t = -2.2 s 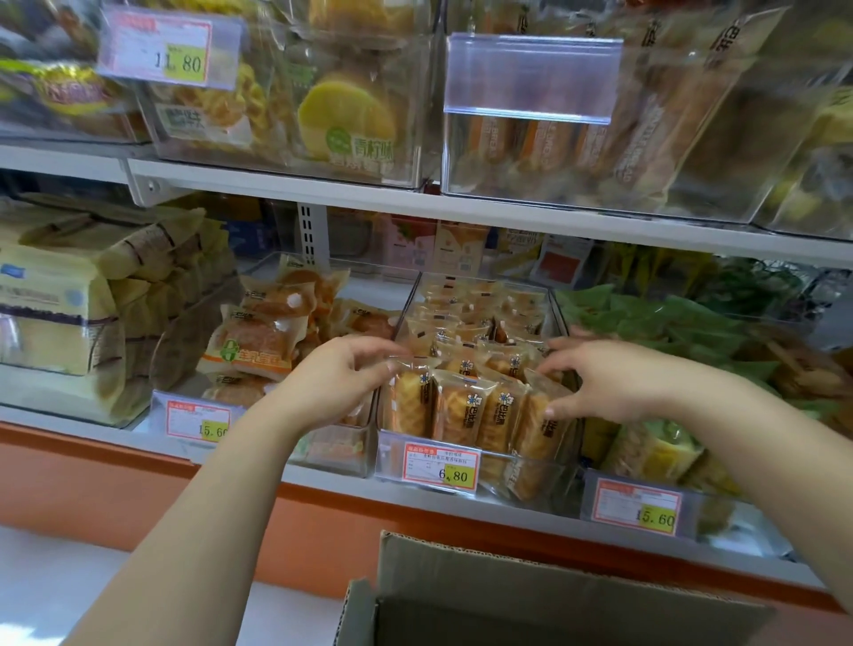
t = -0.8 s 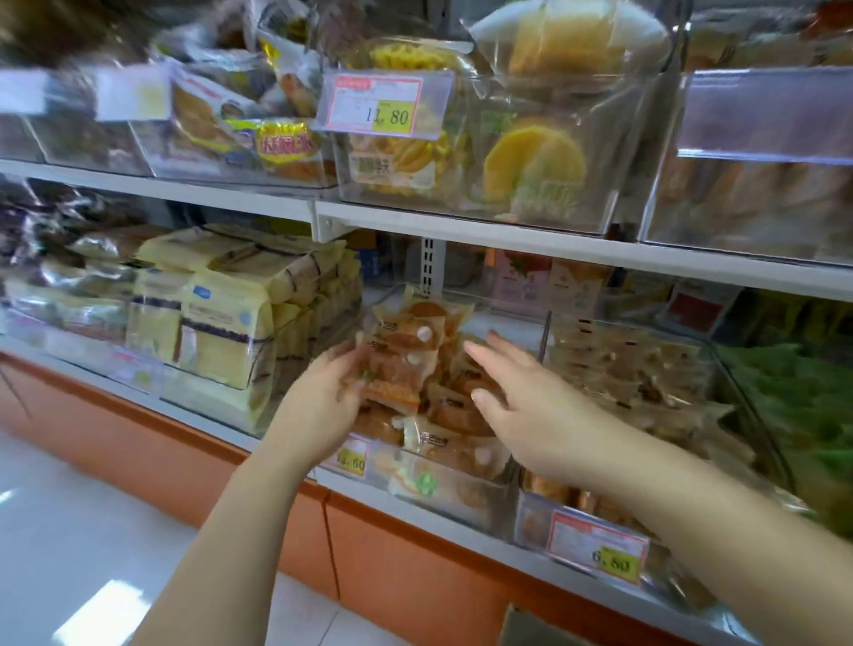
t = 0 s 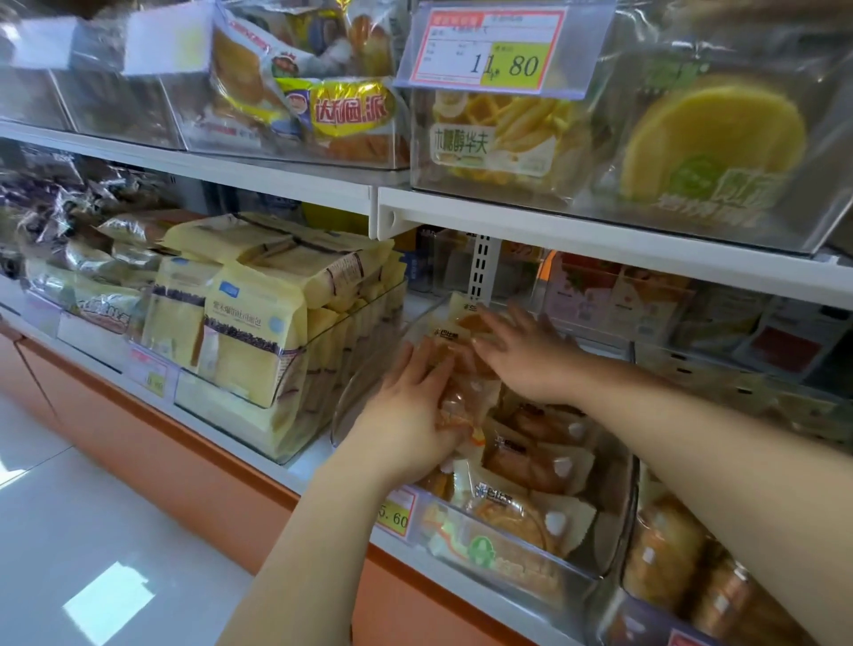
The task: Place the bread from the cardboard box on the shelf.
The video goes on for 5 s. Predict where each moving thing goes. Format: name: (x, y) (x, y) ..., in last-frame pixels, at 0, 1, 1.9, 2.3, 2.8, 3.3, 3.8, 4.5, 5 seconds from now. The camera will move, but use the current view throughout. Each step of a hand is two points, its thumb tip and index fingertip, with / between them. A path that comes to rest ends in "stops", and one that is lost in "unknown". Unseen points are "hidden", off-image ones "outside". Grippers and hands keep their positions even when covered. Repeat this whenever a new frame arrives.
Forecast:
left hand: (470, 418)/(453, 336) (434, 425)/(434, 361) (425, 414)/(432, 348) (429, 413)/(442, 345) (443, 426)/(441, 351) (418, 423)/(428, 360) (794, 594)/(839, 467) outside outside
right hand: (472, 336)/(475, 304) (445, 443)/(483, 363) (476, 359)/(502, 324) (489, 331)/(519, 312) (500, 407)/(522, 351) (500, 493)/(506, 425) outside outside outside

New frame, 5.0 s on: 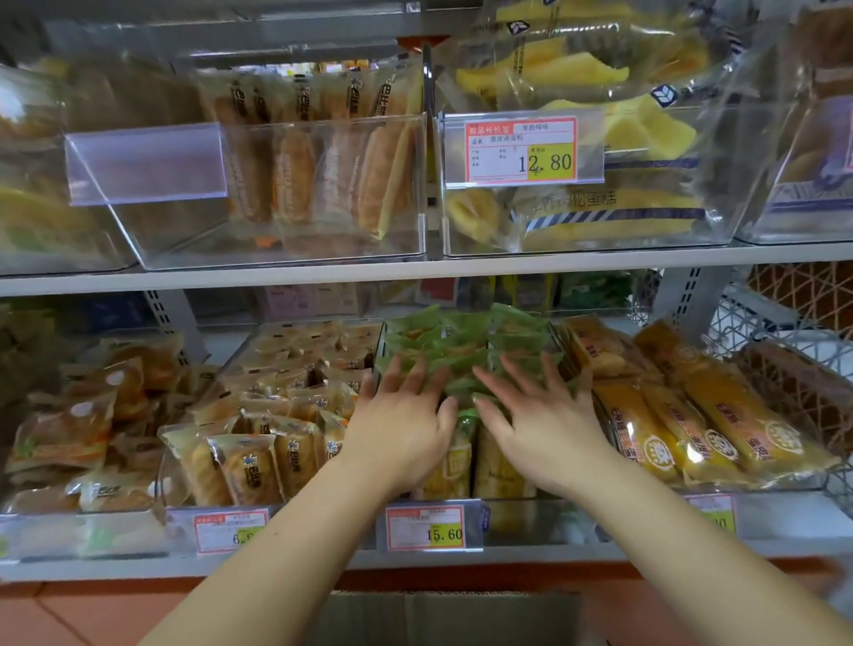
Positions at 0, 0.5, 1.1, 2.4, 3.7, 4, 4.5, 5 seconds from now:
left hand: (451, 395)/(447, 361) (450, 364)/(447, 332) (409, 360)/(409, 318) (383, 425)/(375, 354) (376, 439)/(377, 358) (372, 439)/(378, 353) (372, 436)/(377, 350) (386, 428)/(370, 348)
right hand: (476, 397)/(473, 359) (491, 351)/(484, 328) (499, 362)/(490, 328) (483, 354)/(476, 338) (512, 354)/(515, 327) (503, 360)/(517, 317) (481, 363)/(503, 317) (398, 361)/(413, 324)

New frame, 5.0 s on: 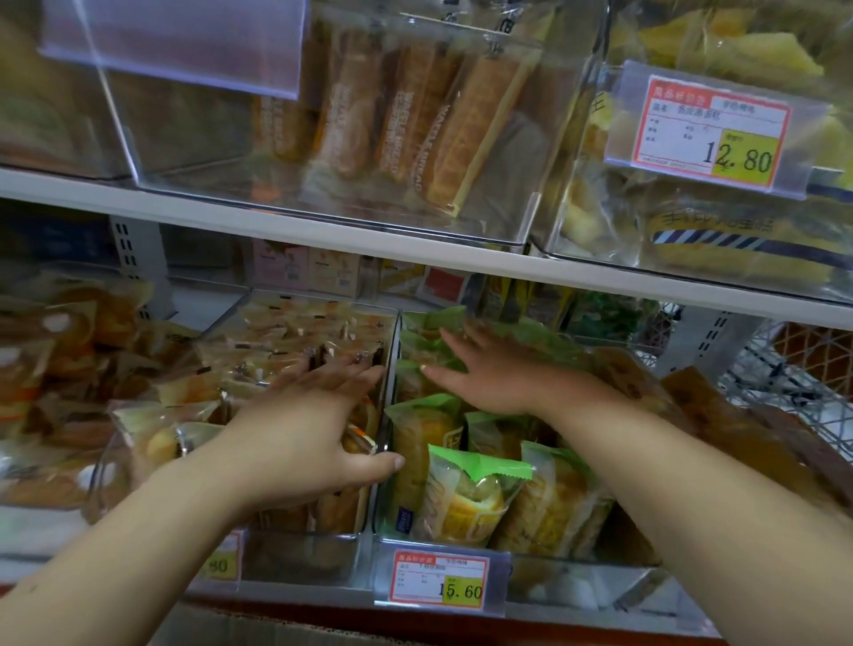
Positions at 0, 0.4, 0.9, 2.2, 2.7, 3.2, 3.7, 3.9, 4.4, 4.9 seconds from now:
left hand: (411, 450)/(398, 345) (410, 448)/(395, 346) (527, 441)/(492, 323) (666, 411)/(650, 369) (716, 478)/(693, 420) (693, 530)/(639, 453) (668, 537)/(632, 458) (667, 538)/(631, 457) (666, 534)/(635, 453) (670, 539)/(643, 466)
right hand: (422, 366)/(438, 324) (418, 348)/(440, 313) (783, 424)/(748, 376) (697, 434)/(684, 401) (741, 478)/(703, 426) (752, 497)/(725, 448) (764, 540)/(751, 470) (770, 543)/(751, 472) (827, 527)/(787, 461) (744, 493)/(710, 439)

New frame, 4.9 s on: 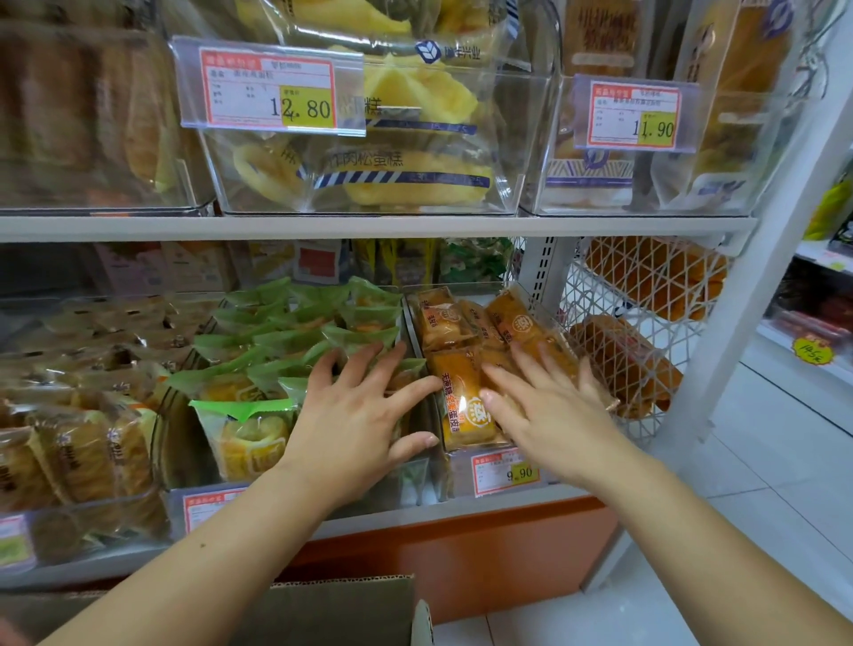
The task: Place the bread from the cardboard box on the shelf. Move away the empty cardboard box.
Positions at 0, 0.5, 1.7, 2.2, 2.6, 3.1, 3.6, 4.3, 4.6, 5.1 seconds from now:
left hand: (431, 432)/(424, 381) (426, 431)/(422, 378) (427, 432)/(422, 375) (428, 434)/(425, 377) (428, 434)/(424, 378) (430, 436)/(424, 383) (338, 462)/(359, 408) outside outside outside
right hand: (480, 382)/(478, 347) (437, 338)/(440, 309) (482, 325)/(487, 305) (460, 340)/(469, 309) (450, 348)/(450, 316) (477, 391)/(473, 355) (436, 350)/(428, 316) outside/(362, 634) outside outside

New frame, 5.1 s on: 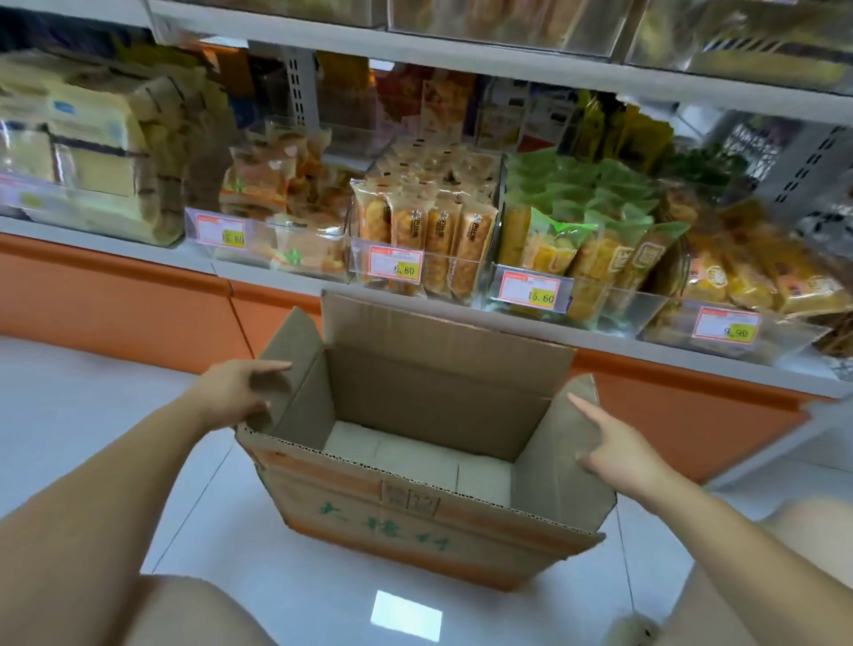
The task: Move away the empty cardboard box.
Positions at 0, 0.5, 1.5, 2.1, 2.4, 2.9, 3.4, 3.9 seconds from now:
left hand: (262, 408)/(288, 368) (5, 512)/(27, 440) outside unknown
right hand: (590, 458)/(567, 391) (414, 421)/(391, 362) (180, 339)/(129, 301) outside outside outside outside outside

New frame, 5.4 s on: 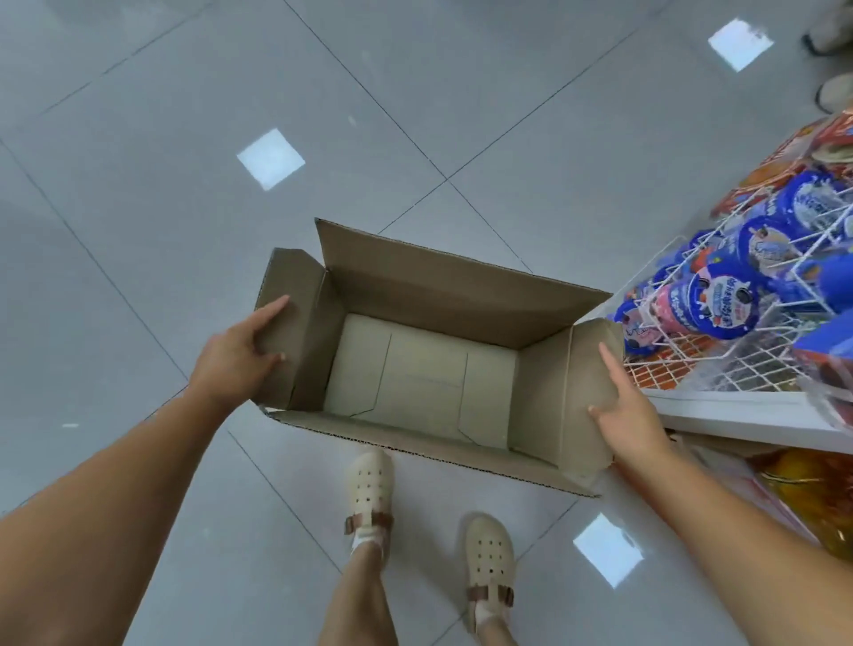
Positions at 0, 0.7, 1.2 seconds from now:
left hand: (278, 352)/(284, 294) (364, 297)/(372, 251) (361, 299)/(356, 249)
right hand: (592, 408)/(603, 344) (592, 399)/(625, 347) (582, 400)/(614, 367)

